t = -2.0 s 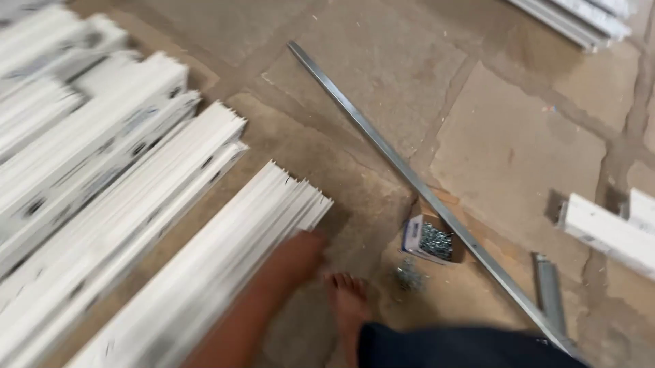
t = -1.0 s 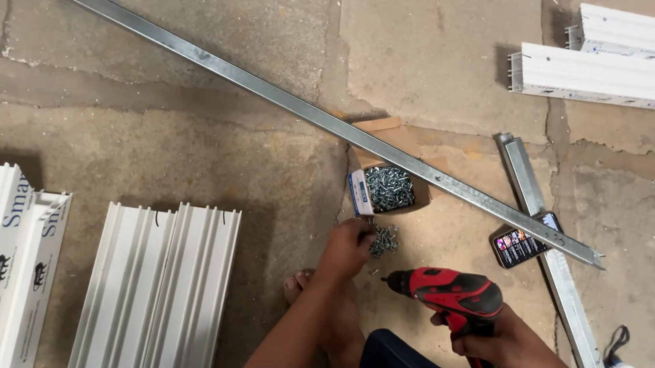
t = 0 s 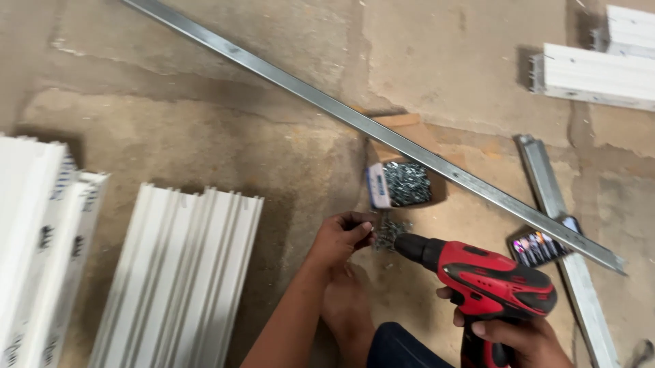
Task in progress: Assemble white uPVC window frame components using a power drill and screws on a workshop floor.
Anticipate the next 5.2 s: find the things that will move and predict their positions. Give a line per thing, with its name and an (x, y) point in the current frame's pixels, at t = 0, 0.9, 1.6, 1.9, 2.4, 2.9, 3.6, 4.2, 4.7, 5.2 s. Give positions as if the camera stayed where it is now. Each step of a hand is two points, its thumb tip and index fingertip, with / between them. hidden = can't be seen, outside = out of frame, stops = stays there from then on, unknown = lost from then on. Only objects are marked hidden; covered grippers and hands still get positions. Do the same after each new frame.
red and black cordless drill: (489, 280) (468, 280) (426, 282) (378, 270) (364, 262) (339, 253) (319, 279) (330, 264) (327, 262) (322, 268)
small silver screw: hidden (347, 247) (327, 252) (310, 245) (304, 242) (292, 253) (283, 263) (292, 254) stops
left hand: (368, 225)/(371, 221) (330, 240)/(335, 243) (309, 245)/(319, 256) (295, 247)/(304, 245) (297, 245)/(304, 246) (282, 270)/(266, 268) (313, 287)/(288, 264) (317, 279)/(290, 258) stops
right hand: (478, 335)/(468, 278) (462, 330)/(446, 263) (412, 317)/(408, 276) (376, 305)/(390, 273) (366, 299)/(378, 269) (346, 288)/(350, 263) (338, 299)/(291, 252) (348, 278)/(308, 240) (349, 272)/(301, 240) (340, 279)/(296, 243)

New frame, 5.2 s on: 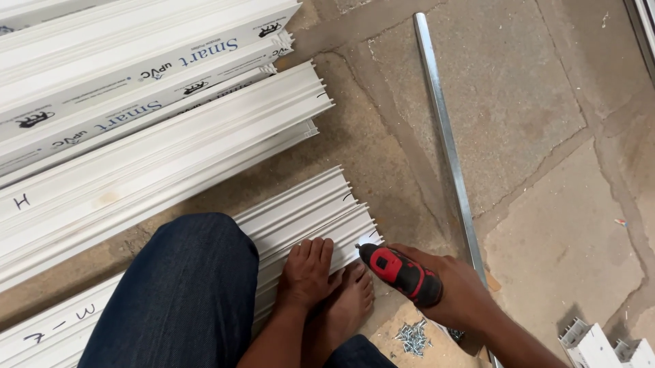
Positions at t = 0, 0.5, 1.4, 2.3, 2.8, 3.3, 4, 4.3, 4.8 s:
red and black cordless drill: (401, 274) (398, 274) (415, 303) (497, 275) (489, 273) (446, 294) (398, 289) stops
small silver screw: (357, 246) (354, 245) hidden (396, 250) stops
small silver screw: hidden hidden hidden (386, 228) (386, 228) (371, 236) (344, 233) (343, 232) (345, 225)
left hand: (341, 271)/(328, 242) (340, 272)/(328, 242) (342, 255)/(346, 248) (377, 217)/(381, 227) (379, 212)/(383, 229) (362, 222)/(371, 242) (343, 233)/(351, 241) (341, 232)/(351, 242) (375, 233)/(386, 275)
right hand: (412, 291)/(389, 242) (402, 289)/(383, 242) (438, 310)/(391, 268) (482, 313)/(482, 286) (476, 309)/(479, 288) (458, 307)/(440, 256) (413, 292)/(400, 249) (410, 289)/(398, 243) (403, 287)/(390, 242)

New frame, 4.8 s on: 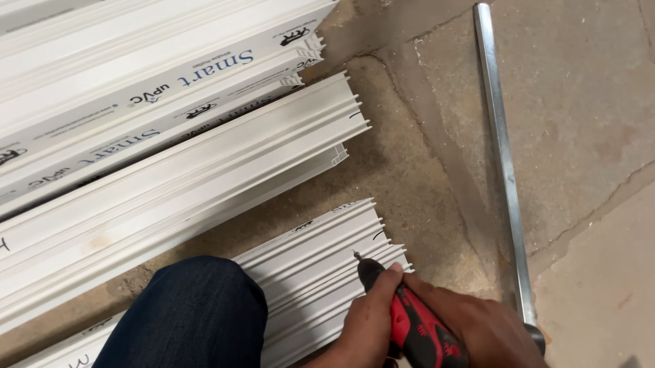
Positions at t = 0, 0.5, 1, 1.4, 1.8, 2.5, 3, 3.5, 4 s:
red and black cordless drill: (414, 325) (411, 324) (415, 322) (417, 323) (416, 324) (419, 321) (503, 324) outside outside
small silver screw: (356, 255) (355, 260) (357, 257) (358, 257) (359, 259) (362, 256) (397, 235) stops
left hand: (391, 263)/(402, 312) (388, 272)/(405, 304) (391, 269)/(406, 307) (390, 270)/(406, 306) (388, 269)/(404, 301) (393, 268)/(414, 313) (388, 271)/(415, 304) (480, 359)/(488, 347) (487, 360)/(499, 348)
right hand: (421, 329)/(408, 273) (423, 334)/(405, 273) (426, 326)/(406, 268) (427, 331)/(408, 270) (422, 332)/(405, 273) (436, 326)/(415, 269) (523, 321)/(485, 265) outside outside

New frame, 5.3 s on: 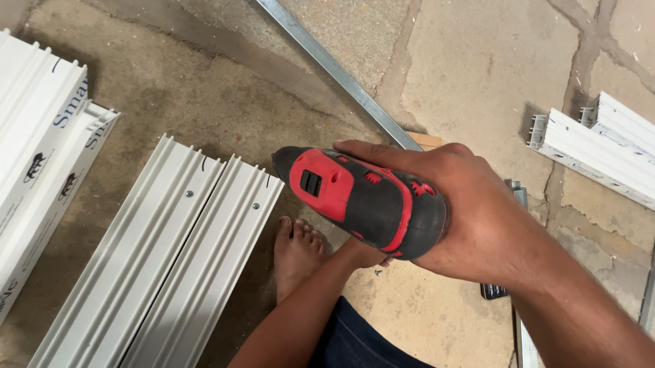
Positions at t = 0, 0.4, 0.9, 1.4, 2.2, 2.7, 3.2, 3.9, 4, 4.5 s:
red and black cordless drill: (363, 200) (368, 217) hidden hidden outside outside outside outside outside outside
left hand: (403, 247)/(409, 237) (390, 255)/(389, 245) (268, 224)/(264, 229) outside outside outside outside outside outside outside
right hand: (356, 254)/(340, 148) (378, 244)/(357, 160) unknown

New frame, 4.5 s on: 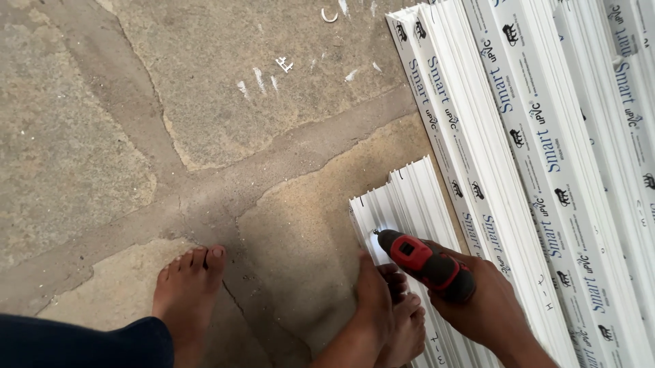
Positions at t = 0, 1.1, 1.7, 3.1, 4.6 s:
red and black cordless drill: (427, 265) (427, 254) (425, 248) (457, 263) (438, 266)
left hand: (364, 253)/(398, 271) (360, 247)/(369, 241) (361, 231)/(365, 233) (372, 232)/(379, 239) (378, 235)/(384, 239)
right hand: (430, 287)/(425, 250) (437, 283)/(431, 251) (436, 277)/(433, 257) (448, 296)/(455, 279) (444, 299)/(434, 256)

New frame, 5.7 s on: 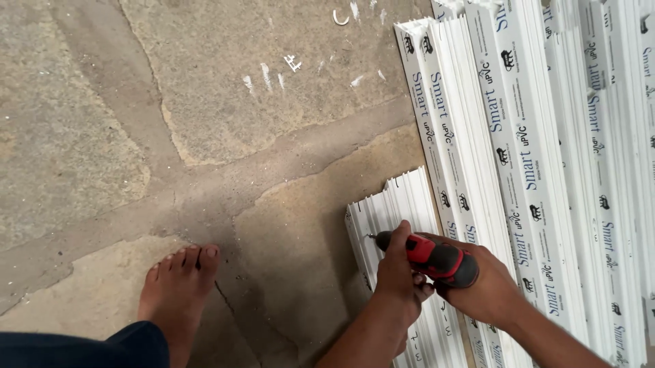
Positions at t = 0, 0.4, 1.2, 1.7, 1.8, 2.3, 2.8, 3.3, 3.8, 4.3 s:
red and black cordless drill: (432, 257) (427, 263) (420, 259) (418, 255) (415, 256) (415, 259) (514, 261) (522, 279) (537, 276) (540, 279)
small silver screw: hidden hidden hidden hidden hidden hidden hidden (414, 227) (428, 223) (442, 227)
left hand: (402, 225)/(415, 252) (401, 227)/(418, 251) (394, 225)/(409, 250) (372, 235)/(398, 260) (365, 241)/(392, 262) (336, 232)/(343, 223) (358, 208)/(358, 205) (406, 210)/(413, 215) (417, 209)/(425, 216) (428, 214)/(437, 222)
right hand: (437, 284)/(417, 240) (435, 288)/(415, 239) (418, 275)/(407, 235) (428, 279)/(406, 229) (431, 278)/(408, 229) (424, 274)/(404, 227) (501, 290)/(487, 239) (512, 314)/(506, 289) (519, 305)/(523, 289) (529, 311)/(528, 285)

